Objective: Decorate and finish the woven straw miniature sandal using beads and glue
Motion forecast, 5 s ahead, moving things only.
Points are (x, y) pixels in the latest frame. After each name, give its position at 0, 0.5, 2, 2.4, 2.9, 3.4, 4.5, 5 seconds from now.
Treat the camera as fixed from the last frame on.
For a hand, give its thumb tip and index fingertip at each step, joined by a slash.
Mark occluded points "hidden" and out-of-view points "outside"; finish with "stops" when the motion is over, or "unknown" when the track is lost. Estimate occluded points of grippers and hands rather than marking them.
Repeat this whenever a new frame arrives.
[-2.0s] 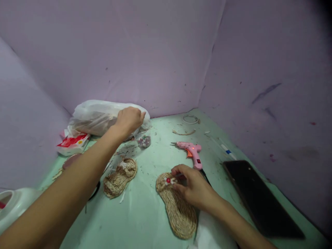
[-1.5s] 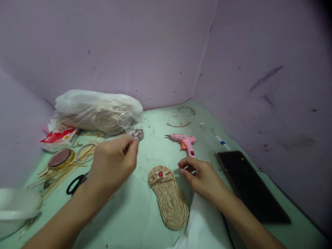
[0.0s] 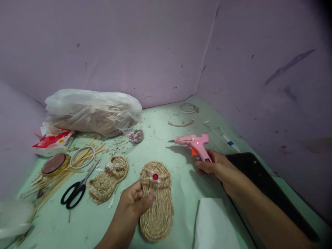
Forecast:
woven straw sandal with red bead: (157, 201) (156, 200) (155, 201) (156, 201) (156, 201) (142, 205) (145, 203) (150, 206)
pink hot glue gun: (196, 145) (210, 170) (208, 181) (208, 182) (208, 181) (200, 148) (194, 150) (194, 150)
left hand: (158, 195)/(159, 181) (155, 193)/(158, 180) (155, 196)/(157, 180) (154, 196)/(157, 180) (155, 195)/(157, 181) (143, 197)/(142, 181) (148, 201)/(143, 195) (155, 203)/(149, 192)
right hand: (197, 160)/(196, 154) (220, 185)/(205, 186) (215, 202)/(200, 177) (214, 201)/(199, 176) (216, 200)/(201, 176) (201, 153)/(199, 161) (160, 200)/(151, 187) (156, 190)/(159, 193)

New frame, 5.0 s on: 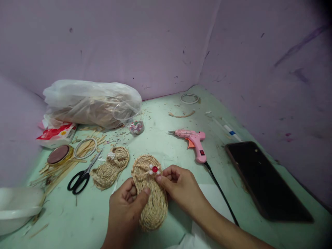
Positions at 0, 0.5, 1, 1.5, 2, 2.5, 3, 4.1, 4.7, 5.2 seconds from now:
woven straw sandal with red bead: (150, 192) (148, 195) (149, 199) (150, 198) (150, 198) (150, 197) (151, 201) (149, 200) stops
small white bead: hidden hidden hidden (166, 193) (166, 193) (168, 184) (171, 175) (159, 172) (152, 174) (144, 180)
left hand: (155, 188)/(148, 179) (149, 187)/(147, 180) (150, 193)/(147, 193) (142, 192)/(135, 197) (142, 193)/(135, 199) (144, 193)/(135, 198) (138, 192)/(127, 208) (136, 186)/(138, 176) stops
right hand: (156, 177)/(159, 180) (174, 170)/(171, 170) (184, 172)/(178, 169) (175, 186)/(168, 189) (177, 191)/(169, 196) (171, 193)/(166, 196) (170, 176)/(171, 177) (159, 173)/(159, 170) (155, 175)/(153, 174) (150, 177)/(146, 179)

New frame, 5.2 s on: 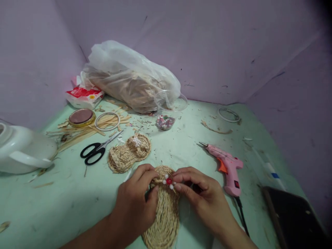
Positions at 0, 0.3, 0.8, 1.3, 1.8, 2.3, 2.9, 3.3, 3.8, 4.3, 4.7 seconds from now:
woven straw sandal with red bead: (163, 207) (162, 208) (163, 207) (163, 208) (163, 209) (164, 208) (166, 210) (165, 209) (165, 211) (179, 196) (181, 195)
left hand: (152, 186)/(160, 175) (152, 186)/(160, 176) (153, 184)/(161, 176) (152, 185)/(160, 176) (153, 184)/(160, 176) (152, 184)/(160, 176) (152, 184)/(158, 175) (151, 182)/(155, 173) (152, 191)/(156, 178) (162, 191)/(156, 171) (173, 200)/(169, 197)
right hand: (175, 184)/(172, 185) (174, 185)/(171, 185) (182, 180)/(175, 179) (174, 180)/(171, 174) (174, 180)/(172, 171) (185, 173)/(180, 167) (173, 179)/(174, 167) (186, 179)/(185, 171) (178, 208)/(181, 216) (182, 194)/(189, 185) (185, 198)/(191, 181)

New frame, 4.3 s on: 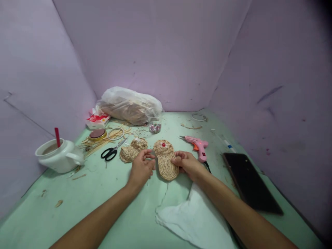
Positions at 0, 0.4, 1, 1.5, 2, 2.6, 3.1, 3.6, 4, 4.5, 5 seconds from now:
woven straw sandal with red bead: (166, 160) (165, 155) (165, 160) (163, 168) (163, 168) (163, 164) (165, 154) (163, 157) stops
left hand: (157, 160)/(153, 153) (162, 160)/(161, 164) (151, 156)/(151, 155) (150, 158)/(154, 148) (151, 159)/(154, 149) (153, 159)/(154, 161) (156, 161)/(148, 172) (149, 159)/(146, 169) (160, 178)/(168, 185) (162, 183)/(168, 185) (146, 156)/(148, 156)
right hand: (169, 160)/(173, 157) (168, 157)/(173, 152) (168, 159)/(171, 156) (165, 165)/(168, 161) (165, 165)/(168, 161) (166, 162)/(169, 159) (170, 156)/(170, 153) (179, 156)/(178, 154) (167, 174)/(163, 179) (173, 175)/(167, 181) unknown

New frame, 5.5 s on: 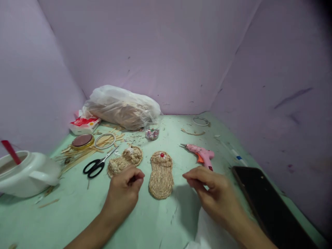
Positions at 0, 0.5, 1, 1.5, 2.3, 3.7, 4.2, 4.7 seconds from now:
short piece of straw twine: (193, 133) (193, 133) (184, 131) (183, 205) (174, 201) (159, 180) (158, 202) (159, 197)
left hand: (142, 179)/(144, 180) (148, 178)/(150, 177) (149, 176)/(150, 175) (144, 182)/(146, 178) (151, 195)/(159, 195) (133, 187)/(136, 175) (154, 200)/(158, 205) (156, 201)/(159, 206)
right hand: (190, 179)/(182, 180) (204, 135)/(201, 135) (185, 128)/(184, 126) (165, 194)/(169, 195) (166, 196)/(163, 190) (173, 187)/(168, 184) (168, 196)/(161, 194) (165, 200)/(161, 199)

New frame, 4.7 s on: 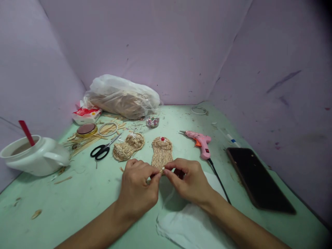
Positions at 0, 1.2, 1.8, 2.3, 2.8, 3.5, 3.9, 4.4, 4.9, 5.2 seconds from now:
short piece of straw twine: (161, 171) (166, 167) (166, 163) (164, 167) (152, 161) (157, 160) (159, 155) (165, 151) stops
left hand: (158, 173)/(161, 177) (159, 167)/(158, 170) (160, 169)/(162, 168) (153, 175)/(160, 171) (162, 168)/(158, 175) (161, 166)/(160, 173) (163, 167)/(157, 173) (164, 170)/(160, 177) (162, 177)/(161, 185) (162, 179)/(162, 187)
right hand: (167, 171)/(163, 172) (179, 166)/(185, 176) (176, 162)/(173, 162) (168, 163)/(169, 166) (169, 178)/(162, 177) (162, 175)/(166, 182) (162, 174)/(163, 180) (162, 174)/(165, 177) stops

